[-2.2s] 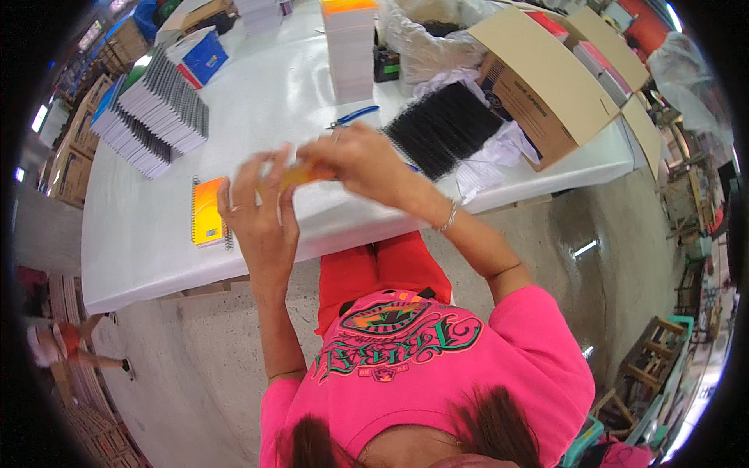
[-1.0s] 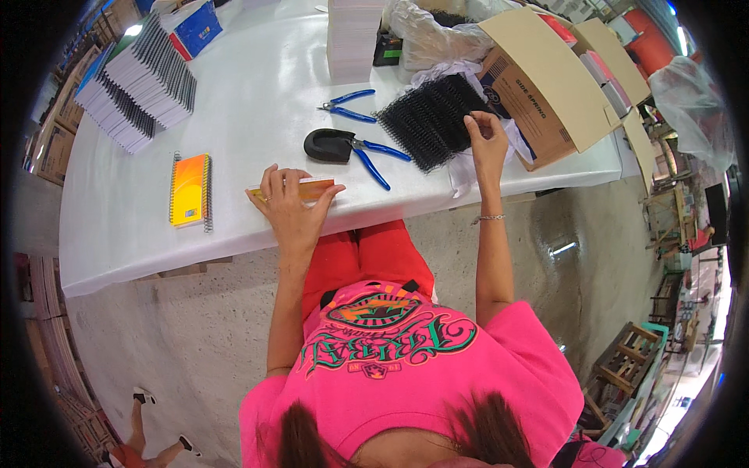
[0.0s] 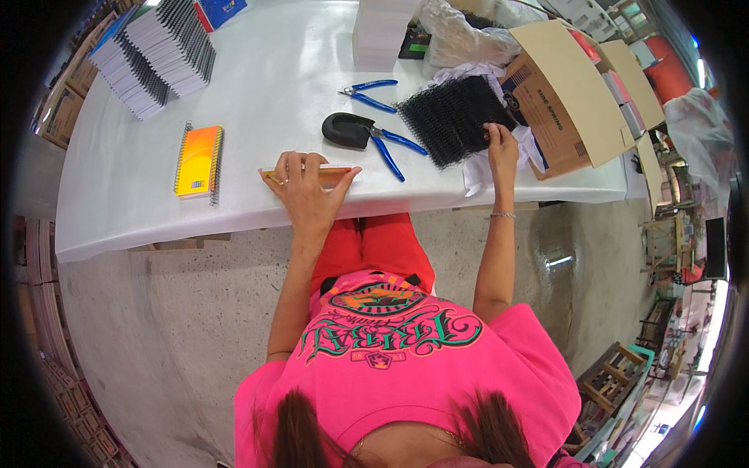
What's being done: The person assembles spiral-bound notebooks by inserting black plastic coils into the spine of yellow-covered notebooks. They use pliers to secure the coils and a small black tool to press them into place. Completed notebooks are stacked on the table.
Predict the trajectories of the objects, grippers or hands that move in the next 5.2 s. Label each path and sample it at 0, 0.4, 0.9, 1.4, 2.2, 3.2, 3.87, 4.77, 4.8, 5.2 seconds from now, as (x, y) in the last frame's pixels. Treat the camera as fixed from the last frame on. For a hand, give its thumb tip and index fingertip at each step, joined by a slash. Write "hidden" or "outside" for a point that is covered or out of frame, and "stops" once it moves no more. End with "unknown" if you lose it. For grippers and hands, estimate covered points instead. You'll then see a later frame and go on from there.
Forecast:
black spiral coil: hidden hidden hidden hidden hidden hidden (473, 151) (390, 178) stops
left hand: (353, 171)/(321, 163) (353, 174)/(322, 165) (344, 173)/(316, 164) (338, 169)/(309, 165) (339, 172)/(312, 166) (344, 172)/(318, 167) (348, 172)/(322, 166) (329, 169)/(320, 160) stops
right hand: (487, 125)/(486, 128) (480, 128)/(486, 129) (467, 133)/(481, 132) (470, 128)/(485, 131) (489, 131)/(488, 129) (449, 146)/(459, 144) (473, 130)/(472, 128) (345, 175)/(343, 167) stops

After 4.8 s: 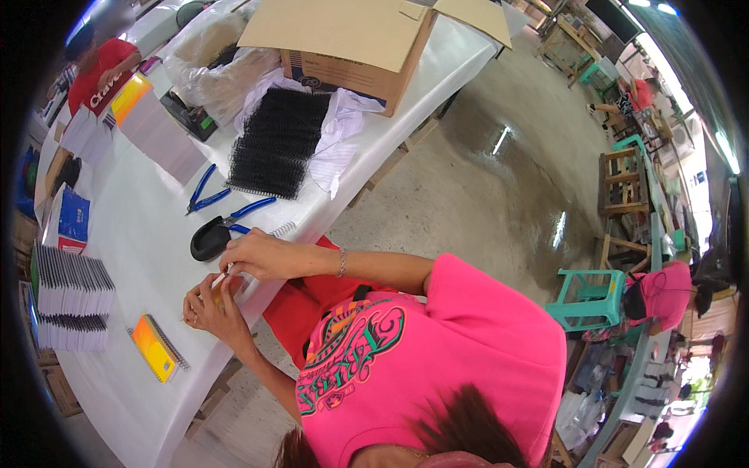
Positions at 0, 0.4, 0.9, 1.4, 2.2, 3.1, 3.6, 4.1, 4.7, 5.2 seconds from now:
black spiral coil: (266, 242) (267, 243) (266, 244) (264, 238) (261, 238) (260, 234) (258, 240) (243, 245) (255, 244) (263, 250)
black rounded pressing tool: (209, 239) (209, 239) (209, 239) (209, 239) (209, 239) (209, 239) (209, 239) (212, 237) (209, 196) (234, 205)
left hand: (225, 278)/(215, 278) (224, 280)/(214, 277) (224, 279)/(215, 277) (223, 279)/(213, 275) (223, 280)/(213, 274) (222, 278)/(209, 270) (219, 281)/(199, 271) (221, 283)/(196, 292) stops
right hand: (235, 275)/(229, 271) (233, 276)/(227, 271) (235, 275)/(229, 266) (233, 276)/(229, 270) (232, 279)/(226, 275) (231, 274)/(230, 265) (228, 272)/(225, 263) (227, 222)/(217, 222) (214, 191)/(206, 175) (247, 203)/(235, 188)

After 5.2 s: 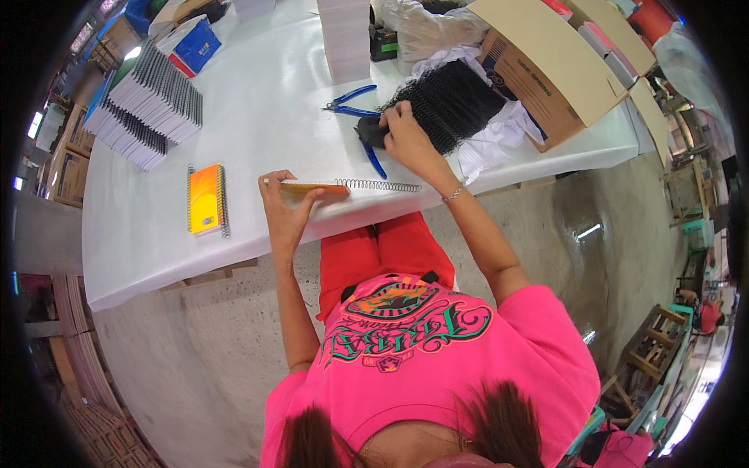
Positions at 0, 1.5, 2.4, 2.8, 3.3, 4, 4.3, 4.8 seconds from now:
yellow-orange notebook: (307, 190) (313, 186) (322, 185) (327, 187) (317, 186) (303, 187) stops
black spiral coil: (377, 185) (383, 188) (387, 198) (395, 202) (360, 194) (341, 197) (337, 198) (327, 193)
black rounded pressing tool: (372, 131) (349, 134) (366, 174) (383, 176) (358, 179) (339, 162) (327, 173) (318, 168)
left hand: (320, 190)/(290, 178) (330, 189)/(272, 153) (343, 193)/(289, 151) (344, 194)/(291, 153) (336, 196)/(287, 154) (321, 195)/(284, 155) stops
right hand: (385, 137)/(383, 118) (360, 155)/(360, 145) (377, 181)/(378, 177) (403, 170)/(388, 170) (376, 192)/(370, 177) (341, 196)/(344, 178) (332, 195)/(334, 176) (325, 187)/(333, 168)

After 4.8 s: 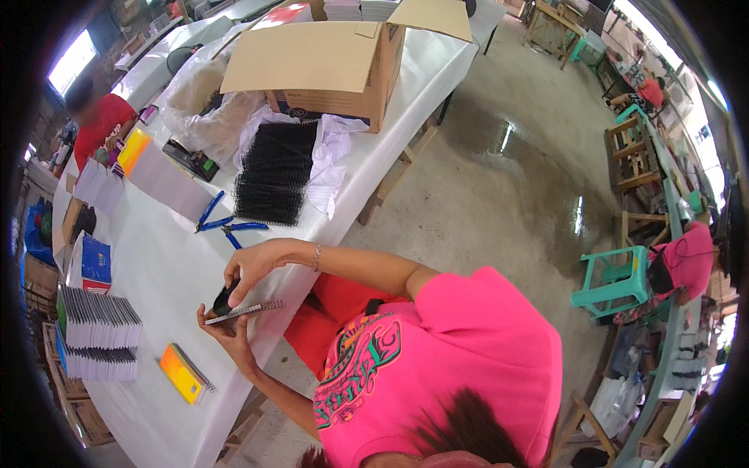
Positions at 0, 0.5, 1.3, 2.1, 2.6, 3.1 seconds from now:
yellow-orange notebook: (231, 318) (230, 320) (231, 312) (238, 309) (236, 308) (219, 302)
black spiral coil: (249, 309) (240, 314) (231, 293) (243, 283) (239, 283) (210, 293)
black rounded pressing tool: (226, 298) (219, 303) (212, 259) stops
left hand: (244, 316)/(202, 305) (243, 317)/(198, 306) (215, 320)/(210, 309) (219, 326)/(212, 317) (217, 325)/(211, 316) (211, 329)/(202, 327)
right hand: (239, 309)/(238, 288) (232, 320)/(232, 300) (229, 316)/(225, 305) (229, 314)/(229, 311) (228, 316)/(226, 312) (261, 248)/(249, 225)

